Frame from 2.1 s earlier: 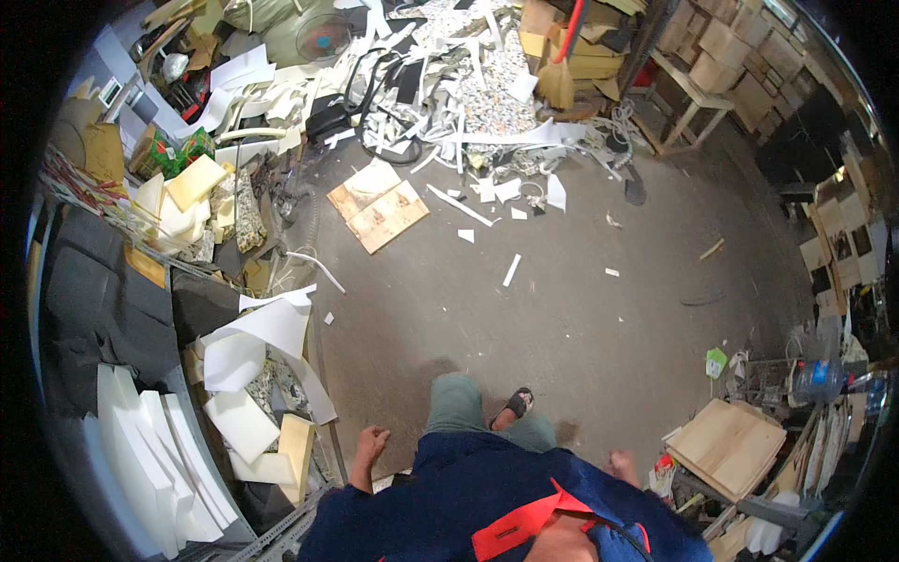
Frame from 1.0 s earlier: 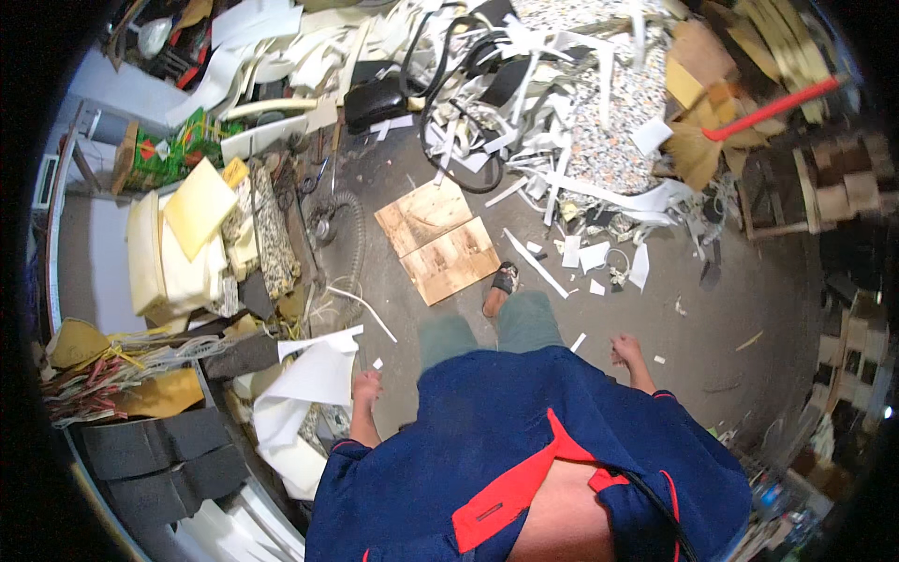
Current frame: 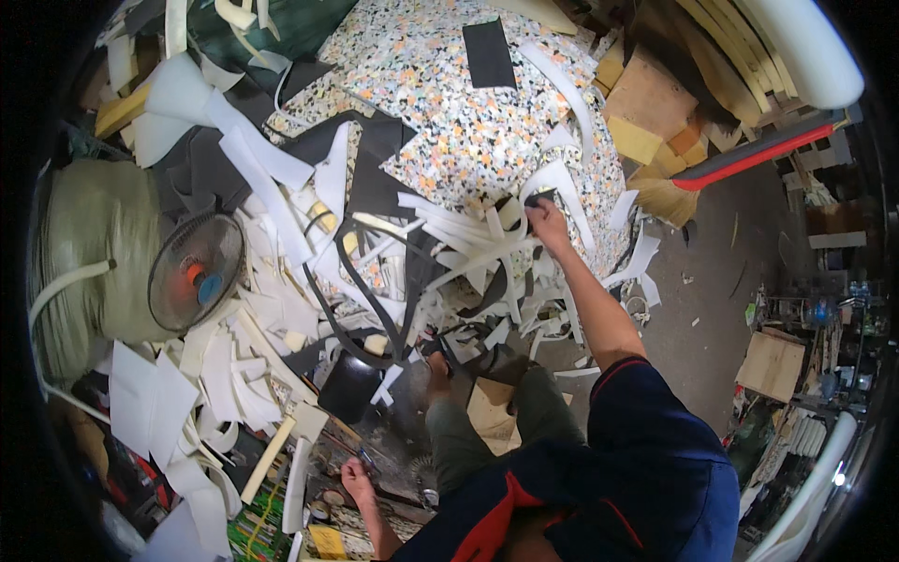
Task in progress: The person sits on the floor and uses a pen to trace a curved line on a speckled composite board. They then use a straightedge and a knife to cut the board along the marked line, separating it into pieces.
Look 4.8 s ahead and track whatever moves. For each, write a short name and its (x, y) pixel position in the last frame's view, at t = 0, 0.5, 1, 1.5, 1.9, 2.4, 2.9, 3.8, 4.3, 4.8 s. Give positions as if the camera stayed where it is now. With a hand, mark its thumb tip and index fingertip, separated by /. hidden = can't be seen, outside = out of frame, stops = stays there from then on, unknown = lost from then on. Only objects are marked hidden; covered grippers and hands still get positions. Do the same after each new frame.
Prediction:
speckled foam board: (471, 112) (471, 112) (468, 110) (467, 45) (468, 16) (485, 116) (465, 213) (474, 315) (578, 481) (527, 505)
curved white foam strip: (567, 93) (567, 93) (567, 93) outside outside (404, 85) (255, 95) (266, 147) stops
left hand: (354, 460)/(360, 464) (378, 490)/(379, 496) (392, 485)/(390, 489) (354, 403)/(353, 405) (379, 409)/(370, 408) (346, 152)/(311, 93) (242, 180)/(189, 145) (422, 393)/(435, 375) (488, 522)/(517, 509) (479, 524)/(514, 525)
right hand: (525, 211)/(534, 204) (511, 137)/(514, 143) (525, 141)/(534, 152) (528, 7)/(536, 1) (535, 32)/(521, 5) (506, 109)/(487, 95) (461, 214)/(455, 211) (466, 386)/(461, 384) (512, 495)/(502, 481) (515, 538)/(515, 522)

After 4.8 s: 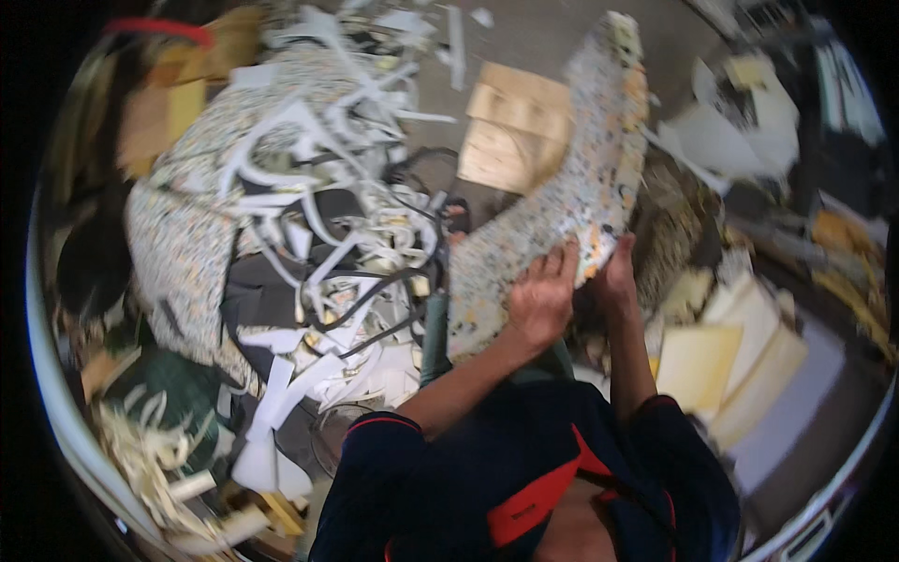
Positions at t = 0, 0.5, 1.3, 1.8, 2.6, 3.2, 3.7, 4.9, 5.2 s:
speckled foam board: (562, 204) (555, 207) (531, 197) (561, 200) (550, 156) (480, 134) (469, 143) (486, 138) (465, 142)
plywood template with curved groove: (506, 157) (506, 157) (506, 157) (506, 157) (506, 157) (520, 163) (524, 169) (565, 156) (578, 152)
left hand: (557, 281)/(568, 240) (472, 229)/(464, 216) (442, 198)/(441, 193) (428, 213)/(424, 203) (424, 209)/(432, 208) (419, 135)/(421, 127) (418, 146)/(418, 141) (418, 137)/(414, 139) (425, 139)/(436, 133)
right hand: (612, 227)/(593, 217) (585, 209)/(586, 205) (562, 212)/(569, 212) (582, 215)/(584, 209) (597, 174)/(599, 159) (556, 183)/(564, 181) (562, 181)/(565, 188) unknown

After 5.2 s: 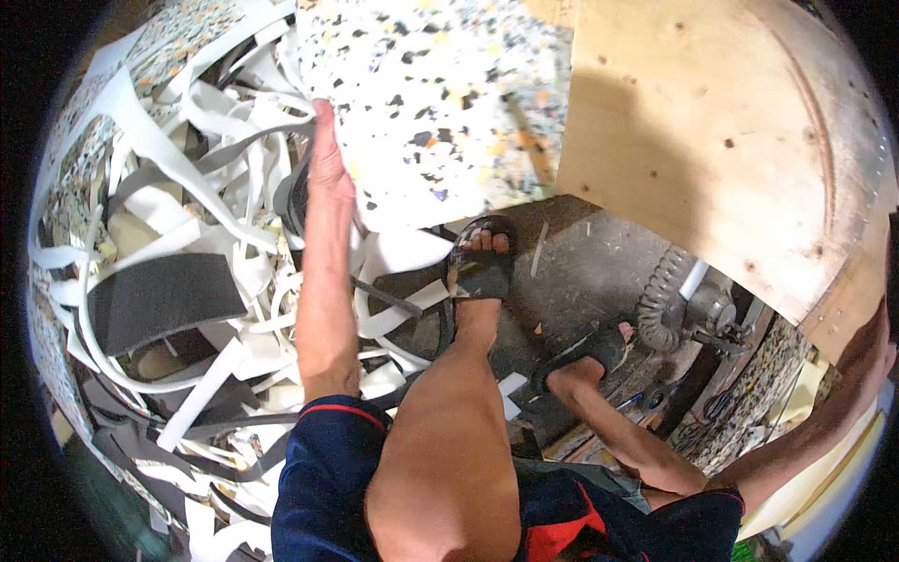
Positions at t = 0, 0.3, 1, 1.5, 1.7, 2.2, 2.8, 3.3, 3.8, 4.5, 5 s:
speckled foam board: (442, 105) (511, 112) (635, 115) (635, 115) (635, 115) (587, 98) (580, 65) (580, 61) (605, 72) (742, 103) (712, 119)
plywood template with curved groove: (723, 148) (725, 129) (537, 141) (536, 125) (530, 124) (559, 138) (552, 135) (537, 139) (530, 132) (606, 60) (596, 70)
left hand: (338, 102)/(372, 94) (453, 125)/(455, 132) (430, 170)/(423, 173) (458, 33)/(448, 14) (441, 48)/(426, 34) (451, 154)/(440, 153) (413, 130)/(426, 135) (443, 146)/(418, 136) (454, 111)/(450, 100) (541, 2)/(526, 2) (503, 83)/(511, 45)
right hand: (890, 306)/(884, 289) (876, 280)/(866, 266) (637, 139)/(648, 149) (598, 211)/(589, 213) (570, 213)/(558, 219) (651, 221)/(634, 208) (680, 134)/(664, 146) (668, 143)/(672, 155) (648, 186)/(638, 180) (708, 134)/(704, 130) (682, 138)/(676, 137)

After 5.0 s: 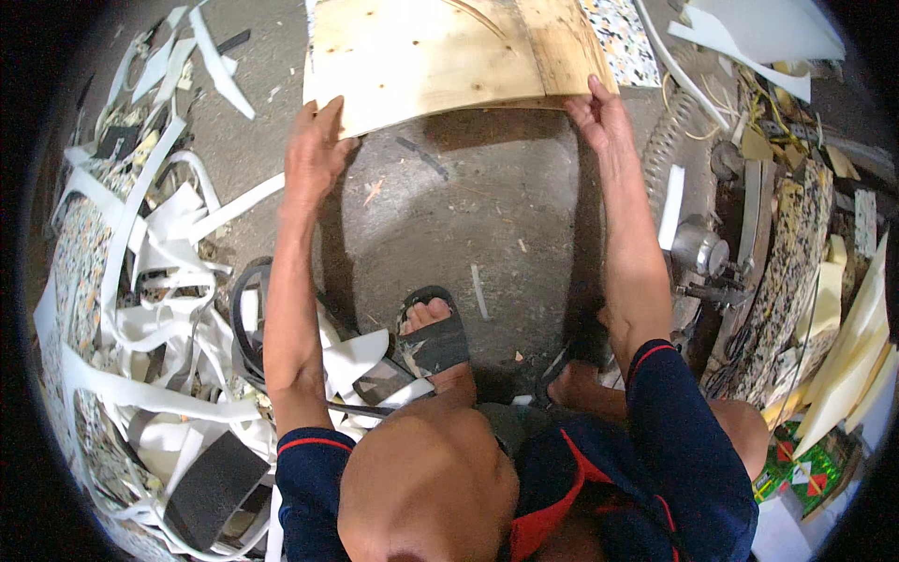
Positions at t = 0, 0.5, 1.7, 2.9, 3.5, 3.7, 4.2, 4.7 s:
speckled foam board: (618, 39) (617, 44) (586, 0) (565, 40) (592, 65) outside stops
plywood template with curved groove: (457, 49) (453, 46) (455, 33) (444, 47) (442, 48) (450, 43) (439, 50) (432, 43)
left hand: (355, 141)/(338, 95) (352, 117)/(334, 84) (347, 135)/(326, 104) (319, 86)/(298, 109) (341, 108)/(306, 74) (339, 119)/(315, 78) (336, 117)/(311, 82) (452, 97)/(449, 57)
right hand: (592, 77)/(585, 76) (573, 61)/(573, 73) (582, 67)/(600, 77) (590, 62)/(593, 66) (599, 92)/(616, 84) (572, 100)/(571, 73) (584, 101)/(579, 73) (588, 97)/(588, 70)

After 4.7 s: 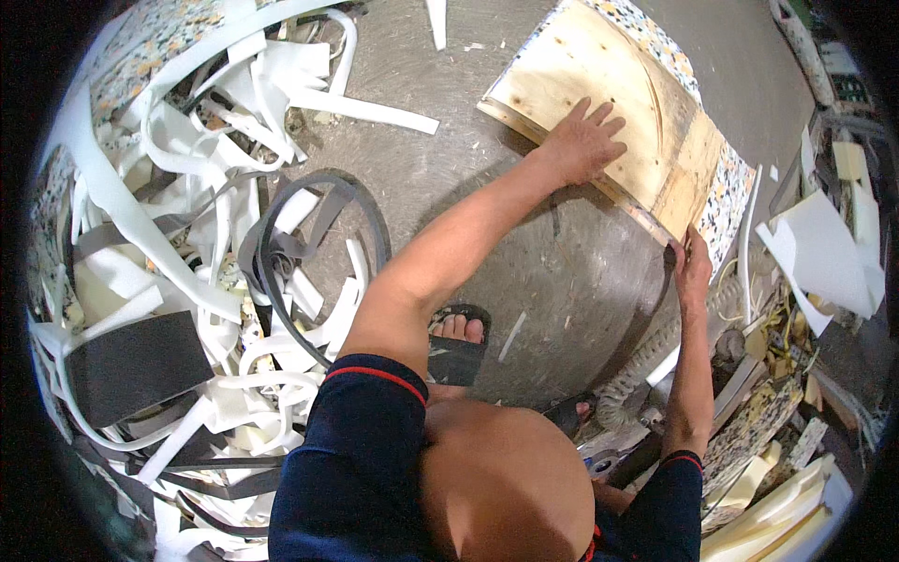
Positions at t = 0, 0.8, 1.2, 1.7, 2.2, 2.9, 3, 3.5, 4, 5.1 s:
speckled foam board: (709, 162) (709, 162) (709, 162) (709, 162) (709, 162) (709, 162) (709, 162) (721, 214) (723, 210) (705, 202)
plywood template with curved groove: (611, 119) (640, 120) (639, 118) (635, 118) (633, 126) (611, 135) (611, 138) (610, 134) (607, 139) (593, 125)
left hand: (598, 173)/(621, 144) (623, 172)/(626, 160) (623, 178)/(627, 165) (619, 174)/(627, 164) (593, 143)/(595, 113) (533, 70)/(529, 45) (532, 71)/(530, 47) (526, 62)/(497, 60) (543, 73)/(516, 72) (469, 97)/(485, 69)
right hand: (678, 242)/(693, 224) (687, 253)/(704, 225) (687, 250)/(705, 223) (683, 246)/(703, 222) (677, 245)/(699, 222) (669, 241)/(691, 222) (669, 242)/(691, 223) (696, 250)/(696, 266) (694, 242)/(687, 242) (663, 237)/(677, 224)

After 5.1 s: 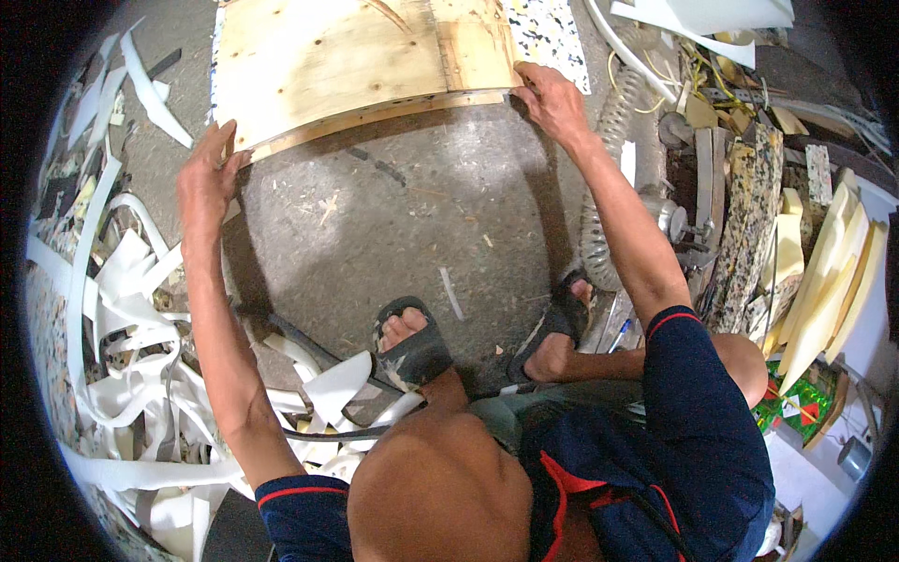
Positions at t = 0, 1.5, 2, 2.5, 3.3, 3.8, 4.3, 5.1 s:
plywood template with curved groove: (368, 59) (362, 43) (356, 48) (353, 32) (351, 56) stops
blue and white pen: (621, 333) (621, 333) (621, 333) (621, 333) (627, 233) (620, 139) outside (257, 87)
left hand: (241, 154)/(231, 122) (241, 160)/(225, 128) (372, 114)/(372, 75) (375, 27)/(345, 32) (490, 161)/(484, 135) (581, 120)/(563, 98) (423, 7)/(402, 26) (395, 5)/outside
right hand: (516, 92)/(519, 69) (517, 97)/(519, 73) (660, 150)/(654, 129) (608, 381)/(609, 376) (609, 372)/(610, 363) (635, 70)/(630, 68) outside (191, 94)/(196, 98)

